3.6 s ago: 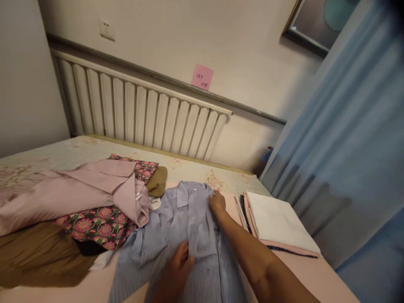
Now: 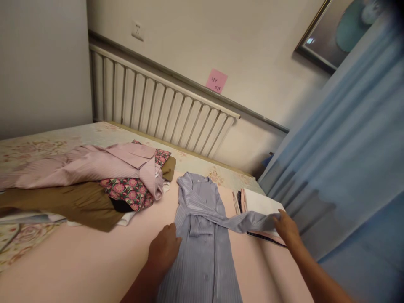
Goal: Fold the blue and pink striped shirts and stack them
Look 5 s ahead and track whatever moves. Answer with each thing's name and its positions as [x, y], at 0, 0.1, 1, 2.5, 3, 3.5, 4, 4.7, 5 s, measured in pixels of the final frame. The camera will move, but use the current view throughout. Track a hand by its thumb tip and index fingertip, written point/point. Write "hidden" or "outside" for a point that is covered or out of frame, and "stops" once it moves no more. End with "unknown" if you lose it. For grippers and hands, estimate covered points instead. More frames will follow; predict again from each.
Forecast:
blue striped shirt: [202, 236] [202, 236] [202, 243] [205, 230] [206, 233] [204, 229] [206, 231] [212, 236] [213, 239]
left hand: [177, 238]/[176, 237] [178, 243]/[177, 241] [175, 266]/[179, 262] unknown

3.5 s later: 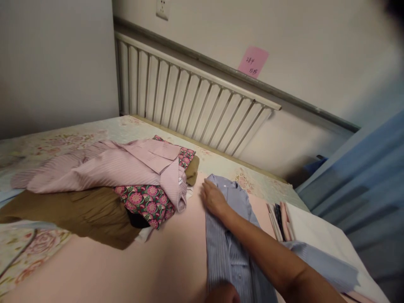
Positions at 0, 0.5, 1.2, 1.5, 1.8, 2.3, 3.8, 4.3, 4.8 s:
blue striped shirt: [235, 251] [241, 258] [252, 271] [253, 276] [255, 283] [251, 281] [229, 255] [244, 268] [232, 259]
left hand: outside outside/[239, 302] outside outside/[206, 296] outside outside [239, 285]/[232, 257] stops
right hand: [204, 191]/[202, 186] [230, 222]/[226, 207] outside/[288, 301] outside/[290, 302] outside outside [344, 262]/[334, 253] outside outside

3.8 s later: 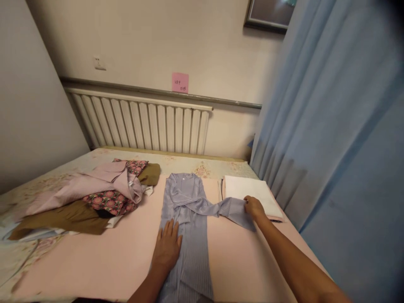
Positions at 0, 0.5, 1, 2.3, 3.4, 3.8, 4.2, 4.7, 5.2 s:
left hand: [180, 235]/[178, 223] [180, 235]/[178, 223] [180, 235]/[178, 222] [180, 235]/[178, 223] [179, 235]/[178, 223] [179, 232]/[175, 218] [176, 210]/[175, 206] [174, 206]/[176, 207] [173, 210]/[175, 210]
right hand: [248, 201]/[244, 198] [257, 256]/[250, 250] [261, 247]/[258, 236] [276, 285]/[259, 267] [243, 237]/[242, 241] stops

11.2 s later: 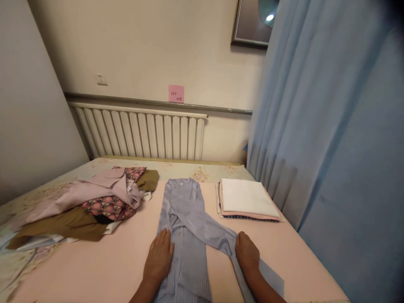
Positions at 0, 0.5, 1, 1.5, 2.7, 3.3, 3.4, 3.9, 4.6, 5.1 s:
left hand: [171, 243]/[170, 232] [171, 243]/[170, 231] [171, 243]/[170, 231] [171, 243]/[170, 232] [171, 243]/[171, 232] [171, 243]/[170, 232] [171, 243]/[170, 232] [171, 243]/[170, 232] [172, 244]/[170, 232] [173, 259]/[174, 243]
right hand: [241, 238]/[240, 242] [240, 237]/[240, 242] [241, 238]/[240, 242] [241, 238]/[240, 242] [241, 237]/[240, 241] [241, 238]/[240, 242] [241, 238]/[240, 242] [241, 238]/[240, 242] [228, 256]/[227, 242] [229, 256]/[228, 243]

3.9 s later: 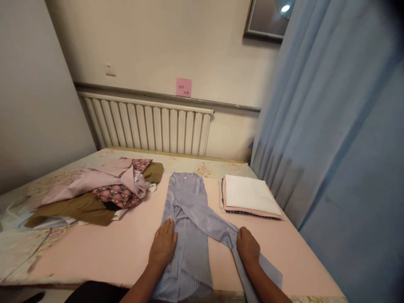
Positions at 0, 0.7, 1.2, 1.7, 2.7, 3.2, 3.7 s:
left hand: [175, 233]/[174, 222] [175, 234]/[174, 222] [176, 247]/[177, 233] [175, 269]/[177, 251] [185, 256]/[187, 253] [181, 266]/[185, 260] [182, 266]/[184, 262]
right hand: [242, 232]/[240, 236] [229, 248]/[228, 235] [229, 248]/[229, 236] stops

